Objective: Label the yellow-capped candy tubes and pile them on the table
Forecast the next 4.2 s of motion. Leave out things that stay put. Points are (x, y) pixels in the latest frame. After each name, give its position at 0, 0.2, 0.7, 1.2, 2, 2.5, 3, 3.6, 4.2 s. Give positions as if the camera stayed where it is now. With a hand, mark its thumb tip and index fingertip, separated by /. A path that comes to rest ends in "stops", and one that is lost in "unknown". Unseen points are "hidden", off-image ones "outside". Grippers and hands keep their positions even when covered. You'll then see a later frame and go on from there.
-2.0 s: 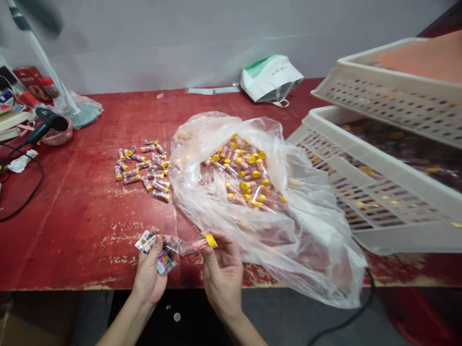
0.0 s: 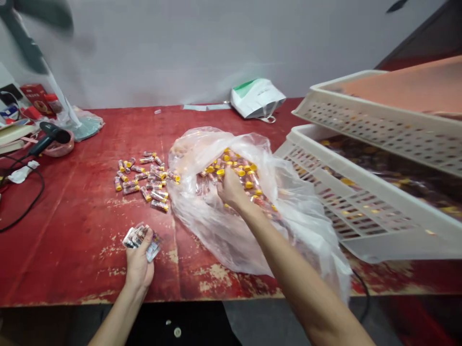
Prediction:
stack of shiny printed label sleeves: (142, 241) (142, 245) (147, 255) (150, 262) (148, 260) (149, 260) (149, 259) (151, 258) (158, 264)
yellow-capped candy tube: hidden (176, 241) (193, 248) (183, 264) (187, 267) (189, 271) (194, 277) (201, 274) (186, 281)
left hand: (153, 230)/(143, 227) (153, 232)/(144, 229) (153, 239)/(147, 240) (156, 244)/(152, 245) (155, 243)/(149, 245) (157, 245)/(150, 242) (158, 245)/(150, 242) (160, 246)/(153, 241) (172, 257)/(164, 245)
right hand: (213, 188)/(211, 184) (165, 236)/(169, 225) (192, 250)/(189, 237) (195, 277)/(190, 263) (203, 284)/(196, 269) (210, 287)/(196, 274) (213, 289)/(203, 281) (220, 282)/(215, 274) (204, 290)/(195, 269)

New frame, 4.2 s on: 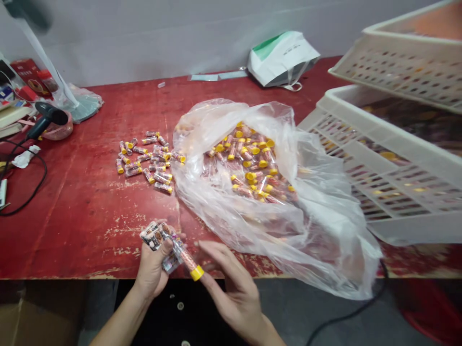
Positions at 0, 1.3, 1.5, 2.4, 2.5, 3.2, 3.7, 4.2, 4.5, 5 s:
stack of shiny printed label sleeves: (159, 244) (149, 225) (153, 226) (152, 240) (154, 243) (157, 246) (161, 231) (149, 226) (153, 225) (143, 236)
yellow-capped candy tube: hidden hidden (199, 201) (192, 231) (191, 231) (174, 240) (171, 218) hidden hidden hidden
left hand: (173, 237)/(165, 226) (155, 216)/(153, 213) (162, 213)/(156, 212) (158, 224)/(154, 224) (160, 226)/(156, 226) (170, 233)/(167, 226) (169, 219)/(166, 213) (158, 218)/(152, 214) (159, 213)/(150, 208) (149, 220)/(142, 217)
right hand: (206, 269)/(197, 249) (237, 173)/(233, 168) (193, 201)/(191, 193) (198, 232)/(199, 220) (195, 235)/(199, 223) (192, 262)/(186, 240) (180, 224)/(175, 218) (216, 150)/(217, 147) (177, 210)/(182, 204) (193, 219)/(187, 209)

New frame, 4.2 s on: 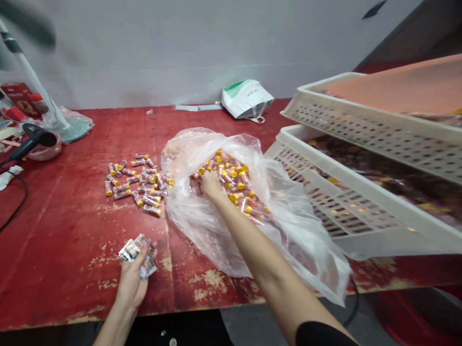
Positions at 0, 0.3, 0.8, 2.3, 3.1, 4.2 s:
stack of shiny printed label sleeves: (139, 255) (142, 254) (132, 267) (151, 272) (133, 249) (138, 270)
yellow-capped candy tube: hidden (181, 241) (183, 244) (166, 263) hidden hidden
left hand: (148, 246)/(142, 240) (149, 240)/(140, 235) (139, 248)/(131, 245) (166, 262)/(159, 253) (144, 236)/(137, 231) (146, 253)/(141, 252)
right hand: (201, 175)/(202, 172) (167, 237)/(171, 230) (183, 248)/(177, 237) (180, 273)/(172, 260) unknown

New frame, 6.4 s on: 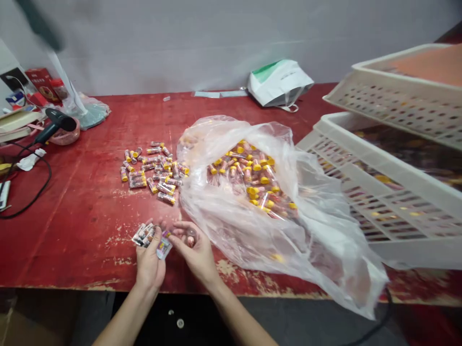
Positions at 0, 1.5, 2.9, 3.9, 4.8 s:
stack of shiny printed label sleeves: (152, 239) (158, 254) (156, 252) (160, 255) (162, 257)
yellow-capped candy tube: (188, 238) (188, 256) hidden hidden hidden
yellow-capped candy tube: hidden hidden (192, 259) (213, 257) (201, 270)
left hand: (162, 225)/(153, 221) (167, 239)/(163, 237) (160, 235)/(155, 234) (165, 238)/(160, 237) (173, 241)/(162, 238)
right hand: (171, 236)/(175, 227) (192, 263)/(187, 247) (187, 240)/(188, 252) (212, 267)/(209, 252) (213, 284)/(199, 271)

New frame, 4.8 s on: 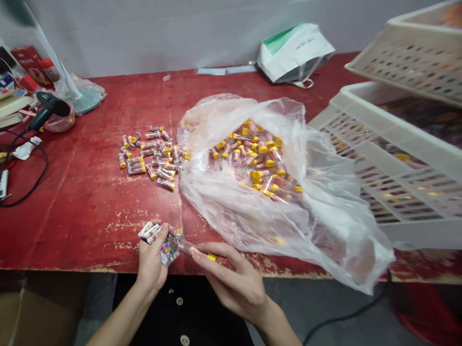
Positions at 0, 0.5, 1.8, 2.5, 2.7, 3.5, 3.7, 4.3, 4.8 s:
yellow-capped candy tube: (197, 252) (193, 250) (193, 248) (189, 257) (181, 257) (186, 259) (193, 262) (204, 245) (196, 246)
left hand: (169, 226)/(159, 223) (172, 229)/(165, 225) (175, 231)/(170, 224) (165, 222)/(167, 225) (169, 225)/(172, 227) (171, 228)/(169, 228) (172, 228)/(172, 228) (168, 226)/(167, 224) (176, 229)/(170, 226)
right hand: (209, 265)/(194, 253) (207, 265)/(193, 245) (204, 261)/(200, 245) (204, 254)/(192, 248) (196, 257)/(181, 251) (197, 254)/(183, 253) (204, 255)/(190, 256) (221, 243)/(209, 238) (213, 257)/(204, 241)

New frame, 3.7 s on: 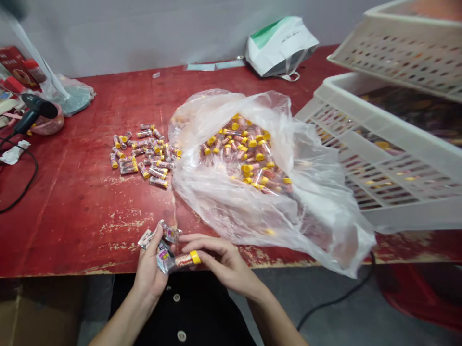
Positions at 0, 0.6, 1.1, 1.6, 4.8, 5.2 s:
stack of shiny printed label sleeves: (158, 246) (156, 245) (159, 246) (163, 246) hidden (161, 228)
yellow-capped candy tube: (185, 259) (196, 242) (188, 243) (176, 234) hidden hidden
yellow-capped candy tube: hidden hidden hidden hidden (195, 206) (205, 223)
left hand: (165, 227)/(165, 226) (161, 225)/(160, 223) (168, 228)/(163, 225) (179, 234)/(176, 232) unknown
right hand: (195, 252)/(182, 253) (211, 239)/(200, 234) (204, 252)/(195, 238) (189, 245)/(181, 232) (191, 209)/(187, 203) (208, 224)/(212, 211)

